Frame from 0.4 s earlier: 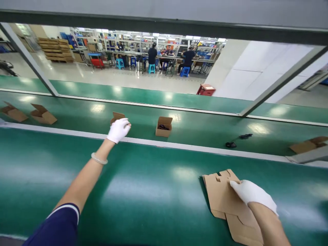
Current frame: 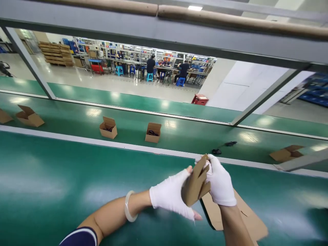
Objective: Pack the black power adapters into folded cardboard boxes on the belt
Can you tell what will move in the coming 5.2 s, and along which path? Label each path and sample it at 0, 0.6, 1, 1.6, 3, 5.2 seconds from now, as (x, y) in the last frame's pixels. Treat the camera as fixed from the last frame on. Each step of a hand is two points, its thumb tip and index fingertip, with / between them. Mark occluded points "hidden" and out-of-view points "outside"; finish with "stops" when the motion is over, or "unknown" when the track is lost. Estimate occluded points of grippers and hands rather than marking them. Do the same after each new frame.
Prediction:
brown cardboard box: (196, 182) (174, 169) (176, 181) (183, 186) (184, 184) (188, 183)
black power adapter with cable: (219, 150) (219, 150) (219, 150) (219, 150) (170, 144) (138, 171)
left hand: (206, 226)/(195, 167) (177, 167)/(174, 152) (180, 181)/(181, 162) (181, 189)/(177, 175) (169, 148)/(166, 140) unknown
right hand: (208, 160)/(204, 157) (185, 161)/(186, 156) (181, 170)/(180, 173) (191, 176)/(178, 161) (183, 188)/(183, 194) (156, 175)/(152, 173)

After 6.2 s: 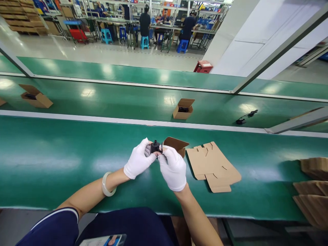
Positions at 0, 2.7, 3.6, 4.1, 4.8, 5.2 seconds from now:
brown cardboard box: (176, 146) (109, 102) (60, 96) stops
brown cardboard box: (213, 166) (182, 155) (158, 144) (146, 150) (155, 151) (151, 159)
black power adapter with cable: (156, 148) hidden (77, 103) hidden hidden hidden
left hand: (158, 152)/(154, 145) (115, 103)/(111, 105) (156, 165)/(154, 131) (149, 143)/(147, 125) (150, 154)/(147, 147) (149, 162)/(150, 150)
right hand: (161, 152)/(158, 149) (192, 134)/(195, 135) (171, 129)/(167, 129) (154, 140)/(159, 138) (163, 139)/(156, 130) (158, 156)/(149, 142)

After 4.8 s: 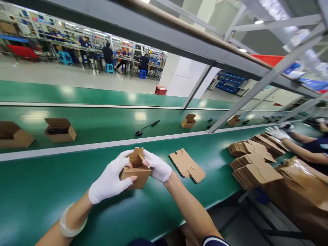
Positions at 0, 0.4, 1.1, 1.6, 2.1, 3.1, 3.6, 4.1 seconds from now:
brown cardboard box: (136, 171) (133, 181) (134, 155) (154, 154) (158, 149) (158, 149) (152, 156) (152, 153)
black power adapter with cable: (142, 131) (142, 131) (142, 131) (110, 137) (98, 119) (137, 158) (151, 151) (146, 151)
left hand: (131, 176)/(127, 170) (132, 184)/(130, 171) (131, 168)/(126, 147) (112, 140)/(109, 135) (95, 116)/(99, 114) (136, 153)/(137, 149) (147, 154)/(146, 143) (145, 153)/(145, 149)
right hand: (141, 157)/(132, 150) (139, 175)/(128, 164) (146, 157)/(140, 158) (148, 160)/(147, 161) (137, 158)/(135, 154) (140, 151)/(141, 149) (155, 151)/(153, 151) (149, 157)/(146, 155)

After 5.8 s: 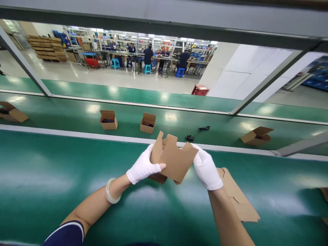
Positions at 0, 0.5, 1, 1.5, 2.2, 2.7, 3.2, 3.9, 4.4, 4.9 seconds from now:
brown cardboard box: (172, 159) (164, 179) (172, 175) (170, 185) (170, 192) (163, 163) (189, 159) (194, 163) stops
black power adapter with cable: (193, 136) (193, 136) (193, 136) (193, 136) (193, 136) (193, 136) (138, 133) (136, 119) (137, 137) (165, 162)
left hand: (166, 162)/(163, 145) (165, 174)/(161, 147) (167, 185)/(163, 173) (166, 189)/(164, 177) (167, 193)/(171, 179) (160, 172)/(159, 152) (140, 141)/(137, 131) (132, 112)/(137, 113) (130, 118)/(139, 120) (161, 153)/(161, 149)
right hand: (193, 148)/(183, 146) (168, 163)/(167, 165) (182, 160)/(171, 151) (172, 176)/(163, 170) (169, 182)/(167, 180) (184, 161)/(179, 164) (184, 164)/(182, 166) (162, 157)/(164, 147) (142, 180)/(133, 181) (167, 161)/(167, 151)

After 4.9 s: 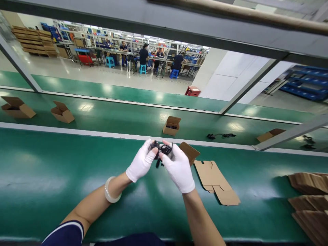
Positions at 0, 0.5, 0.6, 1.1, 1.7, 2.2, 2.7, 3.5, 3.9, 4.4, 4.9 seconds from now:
brown cardboard box: (189, 153) (183, 157) (183, 157) (190, 156) (188, 151) (161, 122) (100, 113) stops
brown cardboard box: (216, 182) (216, 182) (216, 182) (216, 182) (216, 182) (209, 181) (190, 164) (161, 176) (166, 165) (166, 172) (158, 151)
black power adapter with cable: (160, 150) (192, 147) (188, 149) (178, 154) hidden hidden hidden hidden hidden hidden hidden
left hand: (156, 145)/(156, 143) (176, 150)/(172, 140) (177, 152)/(178, 143) (179, 157)/(181, 149) (172, 150)/(174, 148) (155, 122)/(151, 119) (195, 180)/(186, 151) (164, 168)/(162, 145) (161, 171)/(158, 163) (163, 177)/(161, 162) (155, 155)/(152, 143)
right hand: (162, 152)/(162, 144) (193, 146)/(194, 146) (189, 148)/(189, 148) (178, 160)/(179, 160) (181, 156)/(179, 159) (213, 163)/(215, 166) (200, 146)/(197, 144) (164, 164)/(159, 160) (178, 152)/(171, 144) (167, 159)/(156, 158) (169, 149)/(166, 151)

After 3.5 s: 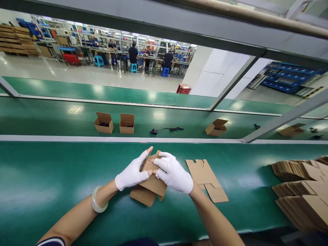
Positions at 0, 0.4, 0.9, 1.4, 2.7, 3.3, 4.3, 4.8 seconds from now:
brown cardboard box: (151, 180) (156, 168) (156, 175) (147, 154) (177, 152) (177, 152) (179, 157) (172, 139)
brown cardboard box: (206, 179) (206, 179) (206, 179) (206, 179) (206, 179) (206, 179) (206, 179) (207, 172)
black power adapter with cable: (157, 131) (157, 131) (157, 131) (157, 131) (127, 114) (150, 153) (171, 154) (172, 141)
left hand: (154, 171)/(152, 147) (151, 174)/(148, 166) (153, 181)/(151, 165) (145, 159)/(141, 146) (124, 112)/(128, 110) (148, 147)/(149, 143) (169, 157)/(172, 146) (166, 133)/(165, 131)
right hand: (155, 167)/(149, 162) (169, 152)/(161, 145) (156, 162)/(146, 161) (160, 151)/(158, 152) (131, 157)/(136, 141) (157, 148)/(155, 145) (172, 157)/(171, 157) (205, 157)/(208, 160)

